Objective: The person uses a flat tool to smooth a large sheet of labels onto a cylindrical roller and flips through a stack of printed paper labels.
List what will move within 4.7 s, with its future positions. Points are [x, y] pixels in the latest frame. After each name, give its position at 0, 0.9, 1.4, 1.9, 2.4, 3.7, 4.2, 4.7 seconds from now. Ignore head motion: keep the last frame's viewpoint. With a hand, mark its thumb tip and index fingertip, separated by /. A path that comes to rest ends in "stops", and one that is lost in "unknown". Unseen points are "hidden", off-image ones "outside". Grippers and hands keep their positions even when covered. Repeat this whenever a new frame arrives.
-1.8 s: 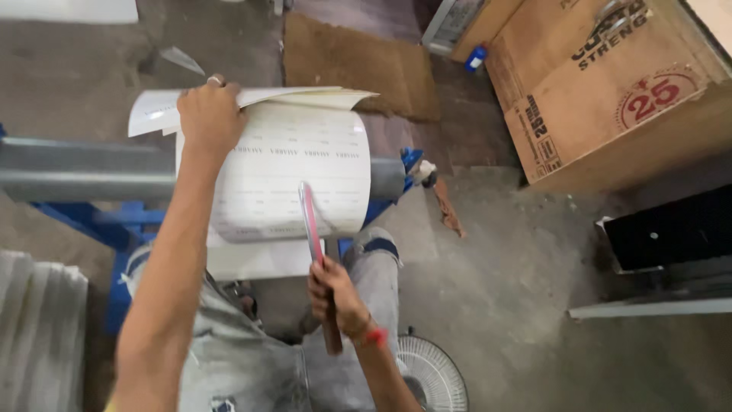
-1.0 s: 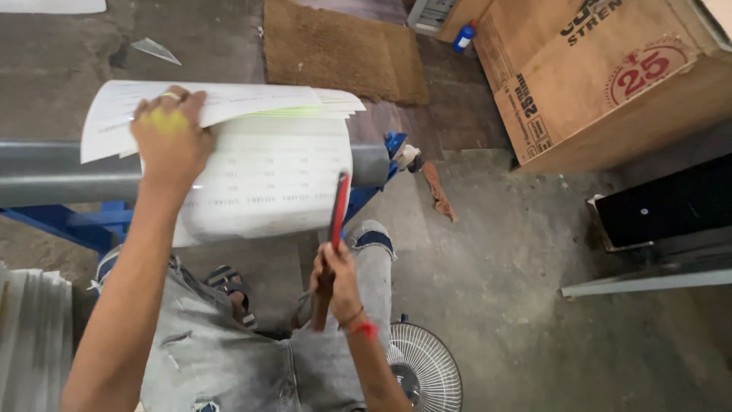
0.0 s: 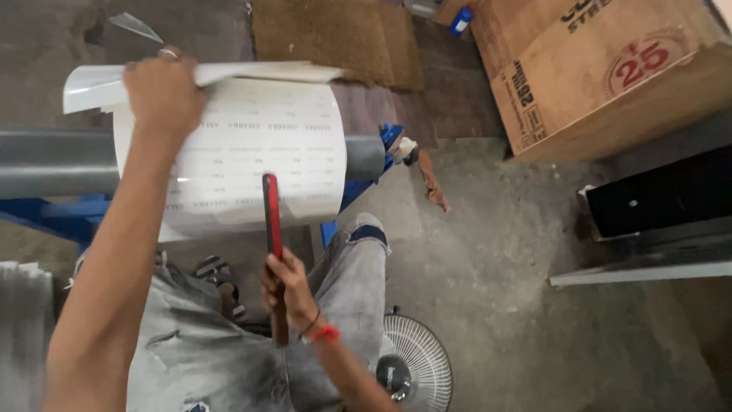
long red knife with wooden handle: [276, 260] [230, 296] [323, 251] [240, 277] [287, 359] [291, 408] stops
roll of white printed label sheets: [234, 158] [253, 224] [248, 223] [231, 202] hidden [166, 108] stops
stack of white printed label sheets: [206, 78] [213, 133] [226, 127] [212, 109] [207, 180] [214, 194] [260, 206] [224, 217]
left hand: [201, 95]/[189, 84] [215, 195]/[217, 153] [234, 179]/[226, 131] [207, 143]/[203, 105] [207, 256]/[211, 217] [212, 299]/[214, 241] [136, 253]/[138, 241] outside/[104, 291]
right hand: [270, 256]/[273, 268] [226, 282]/[224, 288] [336, 227]/[328, 230] [240, 245]/[238, 256] [300, 355]/[301, 361] [328, 218]/[327, 208] [351, 292]/[345, 272] [284, 313]/[275, 304]

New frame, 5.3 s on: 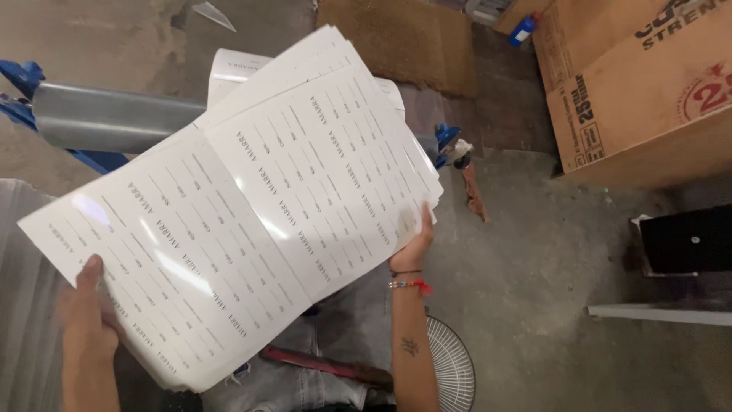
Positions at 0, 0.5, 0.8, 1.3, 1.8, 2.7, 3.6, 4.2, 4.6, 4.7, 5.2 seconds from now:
long red knife with wooden handle: [329, 366] [329, 366] [329, 366] [329, 366] [329, 366] [375, 354] [395, 314] [403, 165] [463, 179] [375, 281] [345, 345]
stack of white printed label sheets: [252, 217] [304, 233] [313, 211] [349, 203] [283, 192] [284, 200] [270, 199] [255, 196] [260, 200] [258, 182] [285, 197]
left hand: [94, 266]/[95, 268] [136, 288]/[137, 276] [168, 288]/[168, 255] [238, 259]/[226, 228] [269, 325]/[281, 263] [325, 256]/[330, 249] [322, 268]/[327, 259] [299, 278]/[300, 268] [274, 291]/[268, 282] [274, 277]/[263, 270] [333, 278]/[337, 268]
right hand: [429, 203]/[416, 188] [494, 270]/[480, 245] [501, 274]/[485, 245] [542, 319]/[537, 290] [239, 340]/[248, 299] [387, 367]/[392, 349] [408, 323]/[419, 311] [414, 175]/[424, 173] [455, 205]/[457, 194] [415, 291]/[411, 273] [386, 306]/[369, 282]

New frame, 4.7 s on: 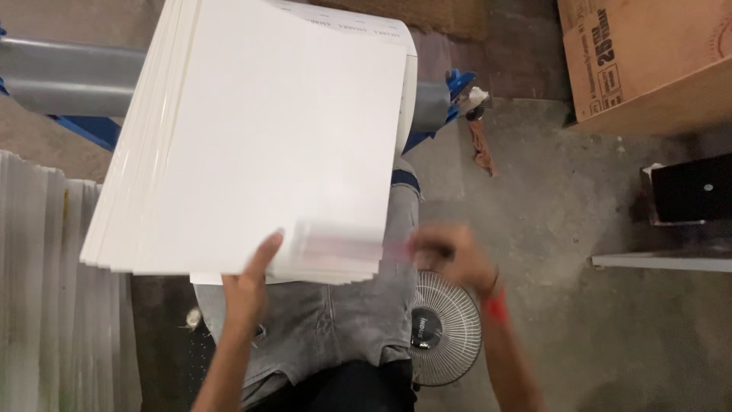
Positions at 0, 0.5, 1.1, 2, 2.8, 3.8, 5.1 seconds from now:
long red knife with wooden handle: [383, 248] [359, 306] stops
stack of white printed label sheets: [257, 143] [287, 160] [269, 163] [289, 187] [343, 243] [362, 305] [374, 229]
left hand: [278, 243]/[266, 236] [340, 245]/[344, 235] [210, 204]/[178, 197] [228, 187]/[205, 171] [280, 269]/[263, 221] [294, 318]/[282, 266] [185, 303]/[259, 240]
right hand: [424, 259]/[420, 240] [394, 273]/[376, 249] [516, 308]/[553, 265] [369, 207]/[362, 196] [423, 270]/[414, 231] [427, 310]/[426, 267] [480, 257]/[485, 238]

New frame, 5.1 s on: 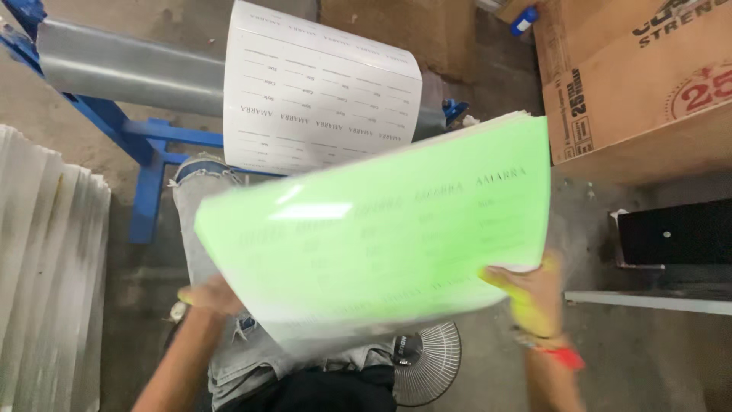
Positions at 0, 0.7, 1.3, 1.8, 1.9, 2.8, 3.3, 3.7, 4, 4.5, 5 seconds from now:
stack of white printed label sheets: [383, 235] [321, 256] [339, 200] [335, 142] [352, 139] [408, 55] [379, 123] [387, 117] [348, 193] [352, 221] [363, 209]
left hand: [206, 291]/[275, 239] [243, 315]/[242, 260] [314, 252]/[311, 240] [341, 185]/[331, 168] [343, 176]/[331, 162] [367, 127]/[342, 71] [407, 109]/[390, 51] [380, 80]/[377, 51] [282, 186]/[273, 166] [284, 249]/[278, 235] [256, 272]/[271, 223]
right hand: [477, 267]/[481, 250] [407, 292]/[411, 256] [394, 256]/[410, 230] [313, 175]/[257, 145] [323, 180]/[271, 139] [458, 63]/[460, 48] [417, 159]/[404, 143] [437, 170]/[426, 154] [436, 227]/[434, 222] [389, 266]/[391, 257] [347, 245]/[348, 237]

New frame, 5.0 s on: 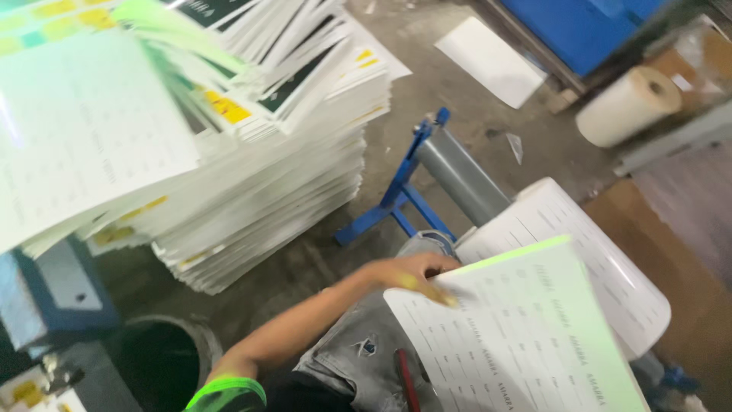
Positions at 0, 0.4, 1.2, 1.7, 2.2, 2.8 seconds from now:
roll of white printed label sheets: [583, 257] [583, 257] [583, 257] [583, 257] [517, 265] [549, 283]
stack of white printed label sheets: [515, 338] [485, 221] [419, 262] [385, 317] [273, 169] [39, 115]
left hand: [442, 296]/[464, 280] [398, 287]/[410, 248] [215, 214]/[327, 226] [325, 321]/[334, 304] [185, 243]/[197, 207] [32, 147]/[29, 148]
right hand: [462, 352]/[464, 348] [446, 297]/[426, 281] [494, 324]/[493, 297] [461, 299]/[457, 281] [503, 219]/[494, 219] [472, 288]/[465, 290]

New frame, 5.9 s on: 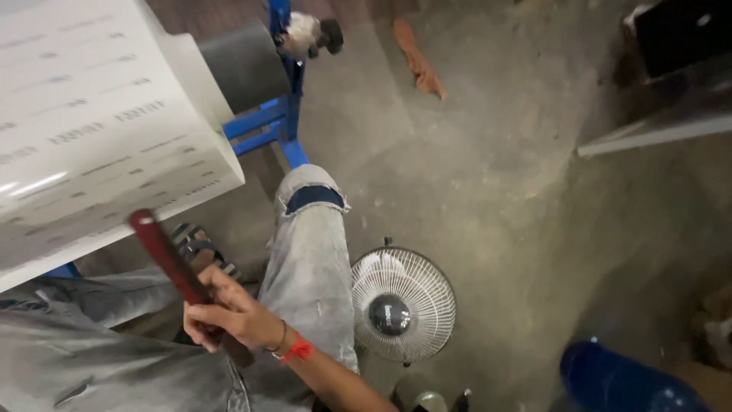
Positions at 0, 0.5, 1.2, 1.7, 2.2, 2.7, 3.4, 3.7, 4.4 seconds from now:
long red knife with wooden handle: [192, 288] [207, 257] [197, 212] [153, 278] [185, 323] [205, 328] [203, 242] [162, 355] [217, 302]
roll of white printed label sheets: hidden hidden [5, 137] outside [36, 182] [33, 203] [28, 193] [39, 22] [48, 210]
right hand: [198, 308]/[201, 302] [214, 249]/[194, 278] [220, 169]/[187, 187] [170, 223]/[144, 250] [178, 297]/[173, 324] [204, 310]/[194, 334] [205, 218]/[181, 244] [123, 315]/[132, 338] [207, 287]/[207, 306]

